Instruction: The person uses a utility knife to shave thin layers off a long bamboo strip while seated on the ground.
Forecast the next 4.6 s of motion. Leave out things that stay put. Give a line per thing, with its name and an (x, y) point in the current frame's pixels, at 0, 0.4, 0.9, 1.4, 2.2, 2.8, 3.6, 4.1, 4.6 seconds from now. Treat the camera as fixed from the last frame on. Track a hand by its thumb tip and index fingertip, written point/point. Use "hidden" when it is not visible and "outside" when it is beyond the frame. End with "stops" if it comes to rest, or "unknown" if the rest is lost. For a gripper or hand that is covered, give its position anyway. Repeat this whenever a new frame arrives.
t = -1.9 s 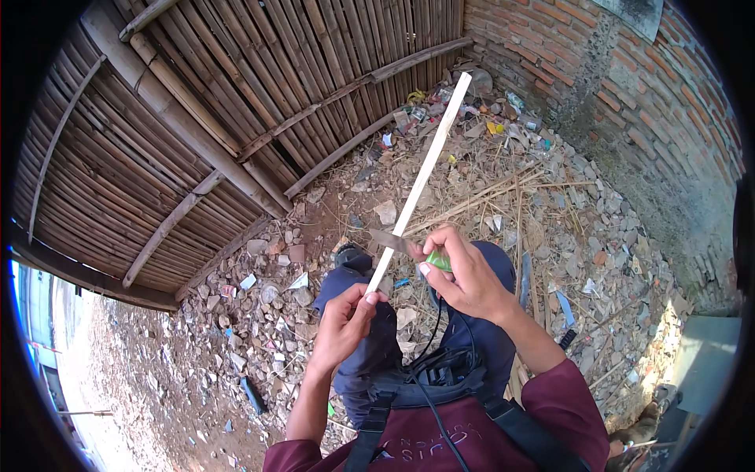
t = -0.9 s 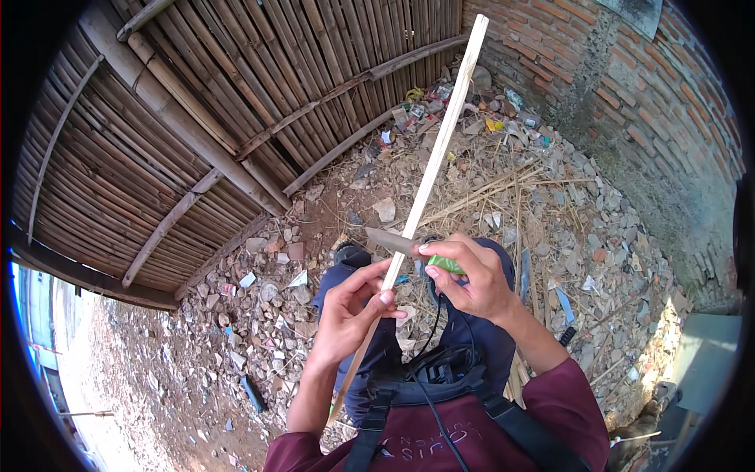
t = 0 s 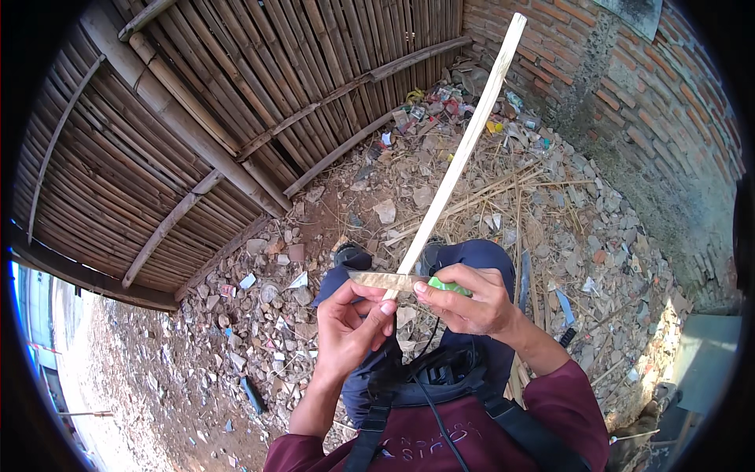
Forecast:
long pale bamboo strip: (432, 217) (436, 215) (435, 208) (460, 178) (485, 199) (479, 183) (452, 192) (469, 193) (451, 217)
knife with green handle: (419, 283) (463, 217) (450, 229) (448, 223) (532, 146) (465, 224) (491, 185) (468, 213) (532, 174)
left hand: (390, 302)/(383, 295) (386, 309)/(382, 300) (394, 295)/(387, 283) (430, 252)/(422, 243) (429, 298)/(422, 290) (429, 287)/(421, 281) (404, 308)/(401, 291) (411, 311)/(411, 285) (398, 321)/(413, 308)
right hand: (426, 298)/(416, 288) (472, 241)/(472, 233) (452, 238)/(443, 215) (451, 215)/(454, 208) (524, 153)/(520, 143) (464, 207)/(468, 210) (487, 176)/(485, 181) (466, 192)/(468, 194) (521, 168)/(514, 171)

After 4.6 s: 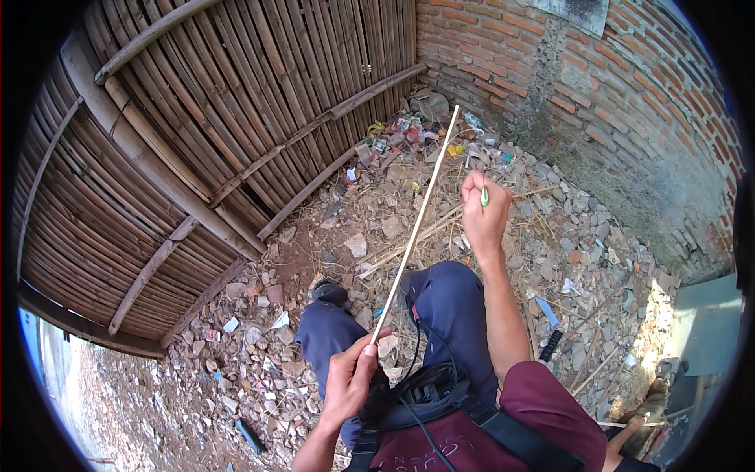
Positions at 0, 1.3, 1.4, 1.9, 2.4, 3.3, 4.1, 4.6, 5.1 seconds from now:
long pale bamboo strip: (410, 244) (423, 244) (424, 243) (408, 243) (384, 255) (418, 226) (433, 248) (438, 286) (386, 248)
knife with green handle: (484, 192) (448, 201) (451, 202) (448, 176) (472, 188) (408, 270) (465, 203) (499, 154) (481, 193)
left hand: (373, 346)/(386, 332) (376, 347)/(375, 318) (377, 349)/(377, 321) (368, 348)/(368, 323) (346, 342)/(341, 317) (385, 321)/(378, 303) (381, 349)/(377, 330) (378, 368)/(375, 352) (353, 340)/(349, 323)
right hand: (472, 189)/(465, 192) (448, 199)/(445, 198) (447, 198)/(447, 200) (458, 167)/(454, 167) (461, 210)/(462, 215) (407, 249)/(411, 249) (454, 186)/(453, 187) (488, 155)/(481, 164) (465, 204)/(456, 204)

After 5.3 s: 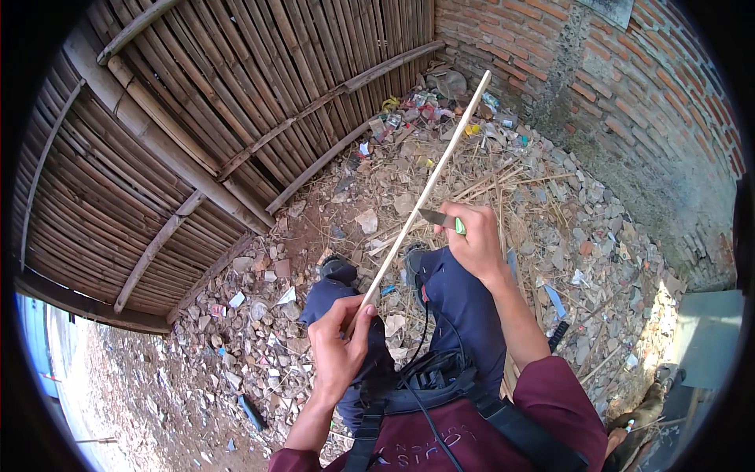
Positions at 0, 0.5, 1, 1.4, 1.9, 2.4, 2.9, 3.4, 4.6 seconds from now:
long pale bamboo strip: (414, 215) (426, 223) (447, 212) (453, 205) (453, 213) (432, 217) (450, 219) (445, 236) (392, 255)
knife with green handle: (447, 221) (416, 263) (424, 266) (429, 260) (461, 221) (446, 230) (441, 247) (487, 174) (546, 145)
left hand: (366, 306)/(366, 302) (386, 299)/(379, 287) (402, 303)/(397, 295) (401, 306)/(397, 296) (397, 323)/(391, 315) (381, 320)/(379, 315) (390, 330)/(386, 323) (383, 344)/(379, 342) (343, 355)/(343, 354)
right hand: (451, 219)/(444, 221) (423, 249)/(425, 245) (425, 241)/(429, 235) (425, 227)/(435, 226) (465, 180)/(464, 188) (446, 210)/(447, 215) (435, 216)/(435, 214) (478, 159)/(482, 169) (537, 145)/(530, 151)

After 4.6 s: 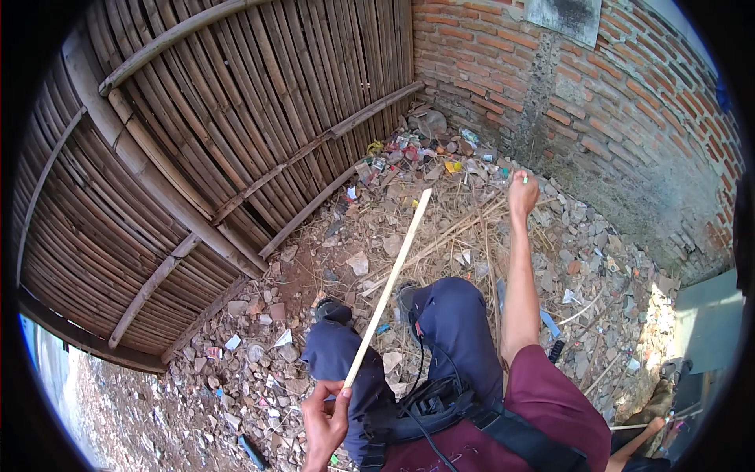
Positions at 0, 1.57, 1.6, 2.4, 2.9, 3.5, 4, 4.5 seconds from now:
long pale bamboo strip: (387, 293) (411, 247) (415, 246) (445, 238) (440, 246) (422, 262) (433, 256) (445, 285)
knife with green handle: (525, 177) (425, 257) (424, 259) (442, 263) (451, 250) (468, 232) (438, 268) (495, 193)
left hand: (347, 386)/(347, 386) (371, 339)/(382, 350) (373, 339)/(383, 350) (401, 336)/(403, 339) (398, 344)/(399, 354) (383, 356)/(387, 370) (391, 350)/(401, 366) (398, 378)/(401, 388)
right hand: (517, 178)/(510, 184) (428, 253)/(416, 240) (426, 252)/(418, 242) (442, 249)/(442, 247) (453, 235)/(455, 235) (464, 225)/(459, 224) (442, 250)/(441, 251) (493, 198)/(488, 202)

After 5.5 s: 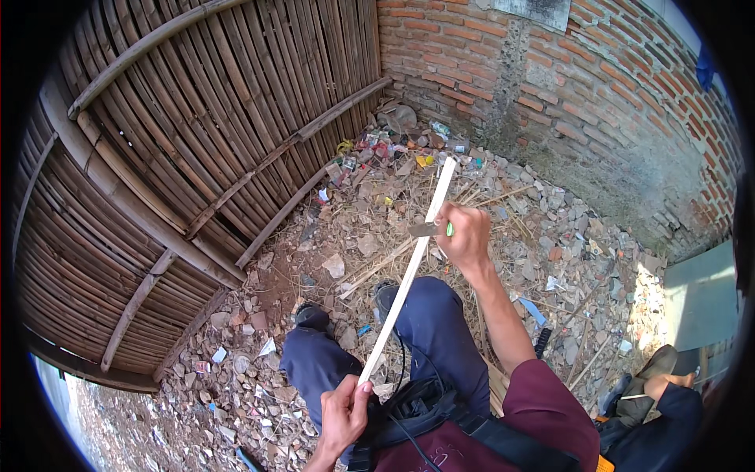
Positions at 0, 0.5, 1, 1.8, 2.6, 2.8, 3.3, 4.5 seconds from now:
long pale bamboo strip: (409, 277) (374, 291) (306, 326) (280, 126) (271, 162) (312, 167) (405, 166) (416, 200)
knife with green handle: (436, 229) (480, 192) (415, 251) (407, 240) (449, 246) (463, 233) (408, 271) (424, 221)
left hand: (366, 382)/(365, 397) (336, 388)/(339, 402) (306, 330)/(296, 336) (351, 276)/(332, 254) (305, 284)/(324, 292) (324, 291)/(340, 300) (372, 321)/(380, 325) (386, 355)/(392, 352)
right hand: (439, 211)/(438, 220) (469, 194)/(462, 198) (425, 245)/(405, 219) (394, 253)/(382, 264) (449, 255)/(457, 235) (465, 244)/(468, 230) (413, 278)/(419, 256) (407, 234)/(391, 246)

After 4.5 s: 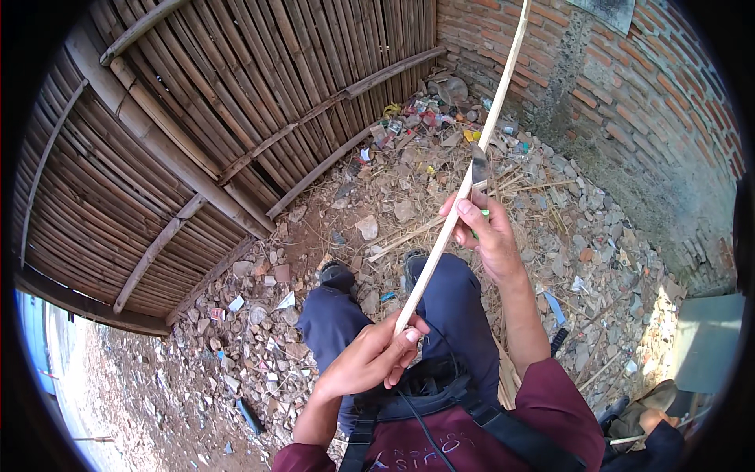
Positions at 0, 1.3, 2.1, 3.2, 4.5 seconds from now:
long pale bamboo strip: (474, 169) (400, 166) (450, 177) (443, 170) (435, 169)
knife with green handle: (479, 192) (473, 257) (468, 195) (424, 288) (416, 288)
left hand: (417, 328)/(422, 325) (383, 260)/(424, 249) (415, 306)/(419, 327) (410, 302)/(421, 331) (417, 315)/(419, 336)
right hand: (460, 203)/(440, 212) (449, 261)/(441, 254) (446, 201)/(434, 209) (428, 260)/(432, 262) (426, 263)/(430, 260)

